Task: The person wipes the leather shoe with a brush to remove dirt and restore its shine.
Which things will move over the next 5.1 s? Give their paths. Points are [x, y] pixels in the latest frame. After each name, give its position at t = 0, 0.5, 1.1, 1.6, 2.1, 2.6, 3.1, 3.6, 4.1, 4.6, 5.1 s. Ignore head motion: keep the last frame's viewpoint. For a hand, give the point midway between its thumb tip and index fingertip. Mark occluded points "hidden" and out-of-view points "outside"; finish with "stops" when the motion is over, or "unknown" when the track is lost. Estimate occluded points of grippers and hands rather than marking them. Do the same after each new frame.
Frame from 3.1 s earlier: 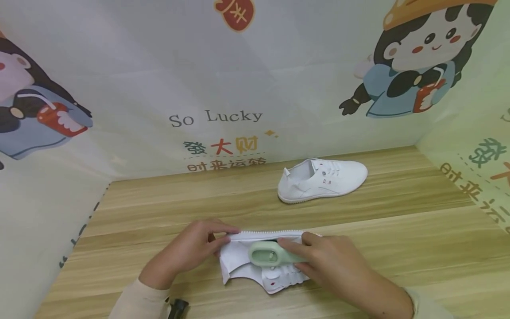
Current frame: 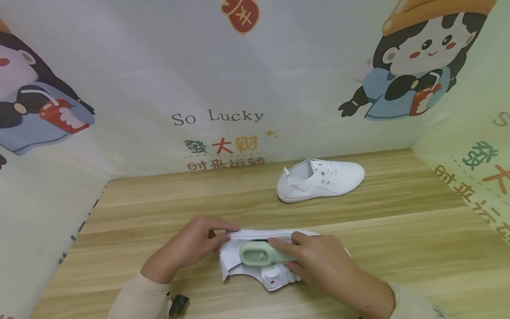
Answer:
white leather shoe: [279, 269] [277, 269] [286, 268] [285, 257] [280, 257] [259, 252] [243, 242] [209, 220] [200, 210] [195, 213] [196, 212]
pale green shoe brush: [267, 253] [259, 254] [287, 252] [301, 233] [312, 222] [312, 222] [313, 222] [314, 222] [315, 227] stops
left hand: [232, 230] [232, 229] [232, 228] [239, 226] [228, 230] [211, 229] [197, 227] [168, 219] [162, 216] [159, 219] [153, 201]
right hand: [269, 247] [262, 247] [287, 246] [302, 230] [314, 221] [315, 220] [315, 220] [314, 220] [313, 224] stops

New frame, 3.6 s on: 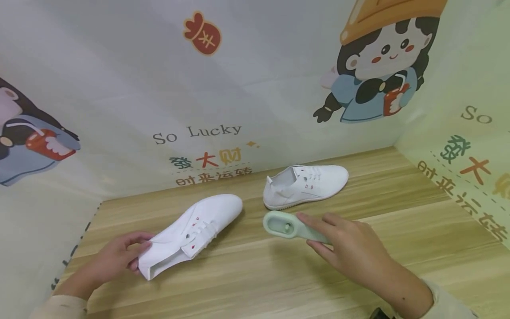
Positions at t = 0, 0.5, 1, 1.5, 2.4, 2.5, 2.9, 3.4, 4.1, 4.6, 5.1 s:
white leather shoe: [193, 232] [184, 223] [180, 226] stops
white leather shoe: [305, 186] [305, 186] [305, 186] [305, 186] [305, 186] [305, 186] [305, 186] [307, 185] [302, 193] [291, 216] [282, 241]
pale green shoe brush: [293, 227] [297, 232] [297, 234] [300, 234] [305, 237] [305, 237] [305, 237] [306, 238] [300, 249] [295, 269] [291, 285]
left hand: [157, 235] [152, 232] [149, 236] [140, 217] [241, 195] [246, 194] [264, 188] [275, 192] [270, 206] [255, 231] [240, 257]
right hand: [294, 225] [295, 229] [294, 230] [297, 230] [303, 232] [303, 232] [303, 232] [304, 233] [299, 242] [294, 259] [292, 272]

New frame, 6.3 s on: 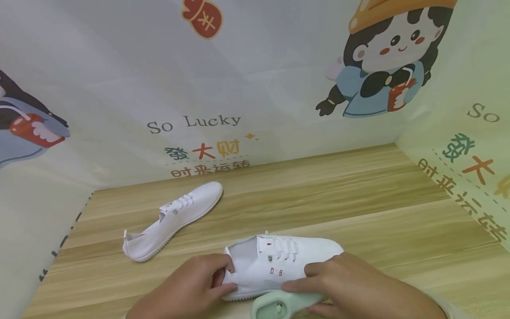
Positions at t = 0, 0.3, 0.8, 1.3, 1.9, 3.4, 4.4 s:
white leather shoe: [281, 264] [278, 259] [273, 249] [273, 242] [268, 241] stops
pale green shoe brush: [284, 304] [283, 298] [283, 292] [277, 257] [250, 257] [256, 254] [262, 251]
left hand: [231, 275] [228, 258] [229, 238] [232, 244] [229, 255] [226, 246] [227, 248]
right hand: [283, 292] [284, 284] [283, 279] [279, 251] [253, 250] [257, 248] [263, 244]

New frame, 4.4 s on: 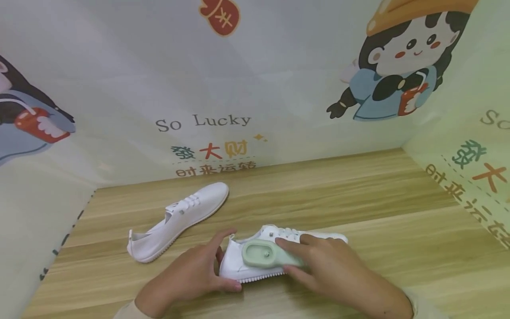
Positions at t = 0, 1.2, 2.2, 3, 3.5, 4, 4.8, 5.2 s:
pale green shoe brush: [272, 254] [288, 253] [308, 248] [285, 251] [260, 260] [251, 266] [291, 249] [301, 245]
right hand: [273, 247] [285, 245] [302, 240] [283, 245] [261, 254] [255, 258] [288, 242] [298, 239]

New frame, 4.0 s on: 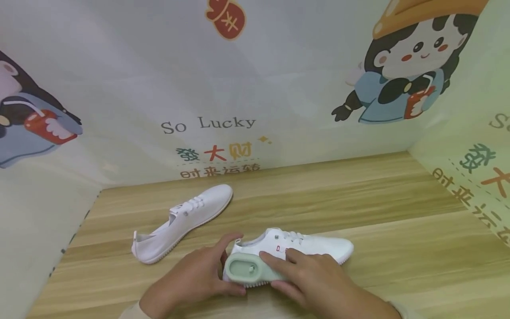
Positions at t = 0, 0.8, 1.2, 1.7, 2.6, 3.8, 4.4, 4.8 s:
pale green shoe brush: [255, 269] [295, 253] [305, 249] [317, 247] [295, 251] [248, 264] [280, 255] [304, 250]
right hand: [259, 261] [292, 245] [303, 242] [313, 239] [294, 244] [250, 256] [281, 249] [302, 243]

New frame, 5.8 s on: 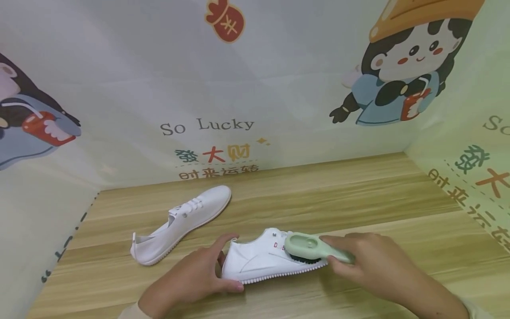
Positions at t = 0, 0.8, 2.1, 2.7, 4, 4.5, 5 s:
pale green shoe brush: [316, 249] [263, 258] [301, 249] [326, 241] [279, 251] [260, 260] [251, 263]
right hand: [313, 242] [265, 250] [298, 244] [321, 236] [277, 242] [263, 253] [261, 260]

